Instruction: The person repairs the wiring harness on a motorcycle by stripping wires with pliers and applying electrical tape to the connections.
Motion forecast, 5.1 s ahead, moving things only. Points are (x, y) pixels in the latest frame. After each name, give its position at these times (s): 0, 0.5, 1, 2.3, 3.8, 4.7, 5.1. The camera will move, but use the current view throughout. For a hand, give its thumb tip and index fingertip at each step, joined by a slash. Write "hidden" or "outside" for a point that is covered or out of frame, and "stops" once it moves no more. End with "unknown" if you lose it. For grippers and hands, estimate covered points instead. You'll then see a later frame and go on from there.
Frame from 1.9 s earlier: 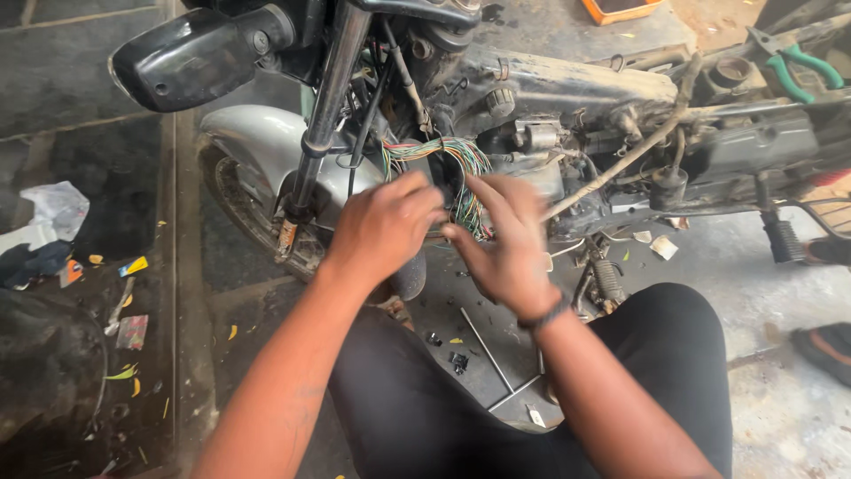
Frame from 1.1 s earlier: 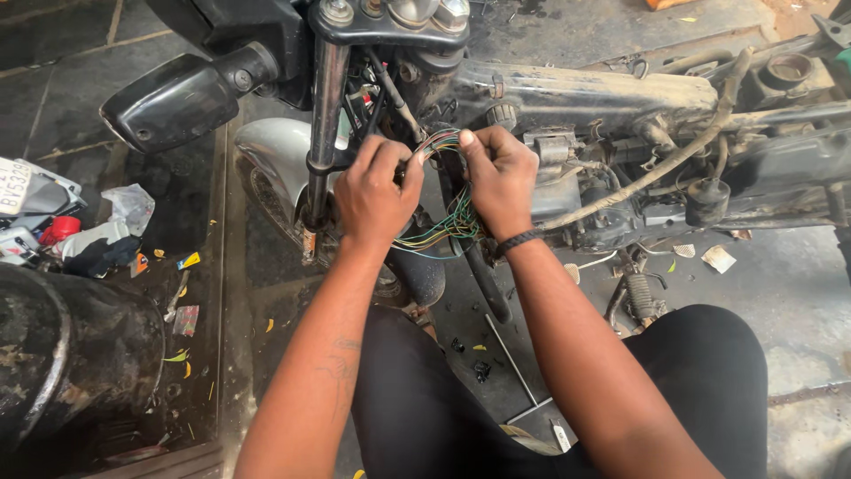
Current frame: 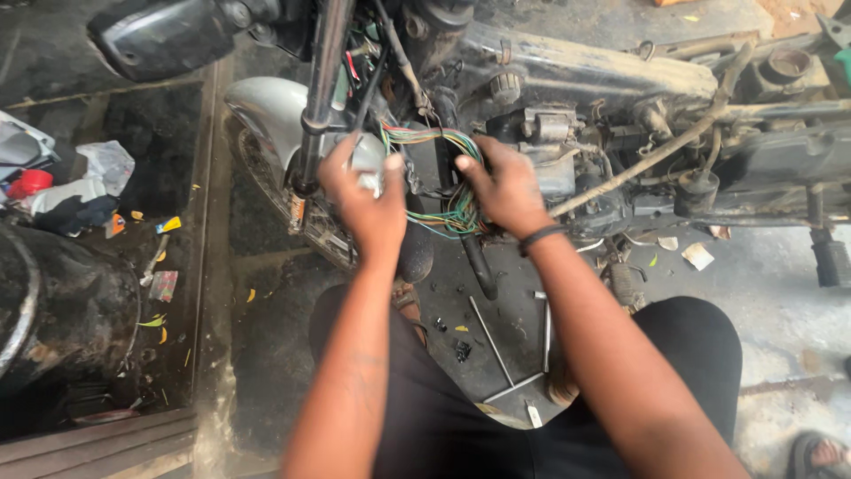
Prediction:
multicolored wiring harness: (452, 173) (453, 161) (436, 162) (447, 173) (445, 169) stops
left hand: (398, 162)/(367, 140) (378, 198)/(401, 187) (371, 188)/(397, 195) (390, 182)/(399, 194) (437, 229)/(425, 206) (408, 210)/(394, 226) (398, 212)/(383, 234)
right hand: (468, 157)/(481, 144) (420, 224)/(418, 198) (414, 217)/(420, 212) (448, 149)/(440, 163) (485, 223)/(494, 186) (456, 232)/(464, 190) (457, 233)/(465, 194)

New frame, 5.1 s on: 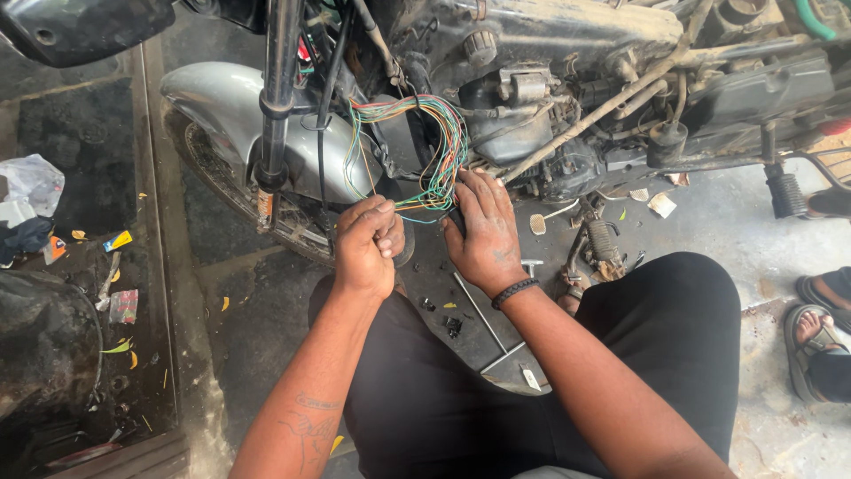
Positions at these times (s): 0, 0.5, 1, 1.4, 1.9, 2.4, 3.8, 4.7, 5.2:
multicolored wiring harness: (431, 149) (449, 152) (459, 154) (436, 171) (427, 138) (411, 184) (429, 172) stops
left hand: (384, 208)/(367, 234) (410, 208)/(411, 201) (423, 93)/(402, 93) (364, 154)/(328, 136) (342, 185)/(356, 167) (378, 176)/(395, 170) (378, 171)/(389, 182) (374, 178)/(377, 184) (372, 178)/(375, 183)
right hand: (448, 225)/(456, 184) (449, 220)/(481, 167) (484, 111)/(485, 128) (475, 175)/(478, 192) (407, 180)/(412, 173) (399, 145)/(404, 147) (421, 199)/(442, 224) (414, 247)/(439, 283) (419, 247)/(445, 284)

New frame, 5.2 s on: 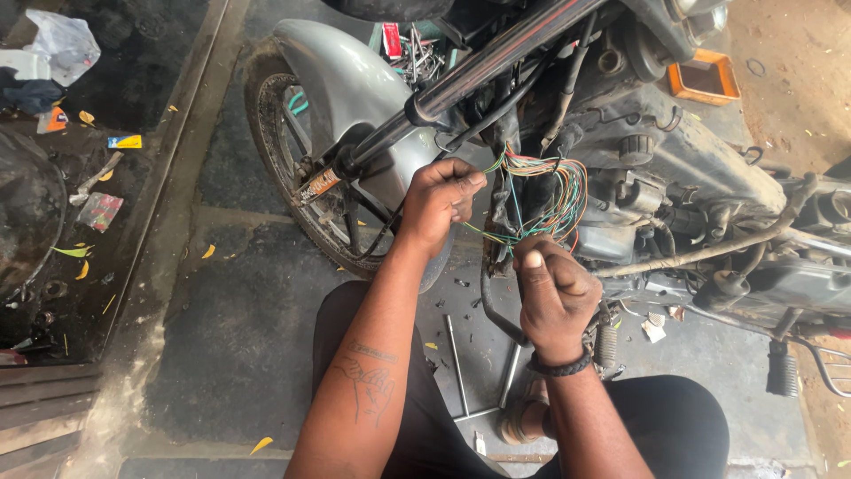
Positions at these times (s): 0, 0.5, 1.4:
multicolored wiring harness: (545, 194) (529, 174) (530, 170)
left hand: (478, 177)/(477, 183) (503, 254)/(492, 233) (525, 242)/(513, 246)
right hand: (534, 254)/(540, 293) (509, 275)/(565, 215) (549, 255)/(565, 213)

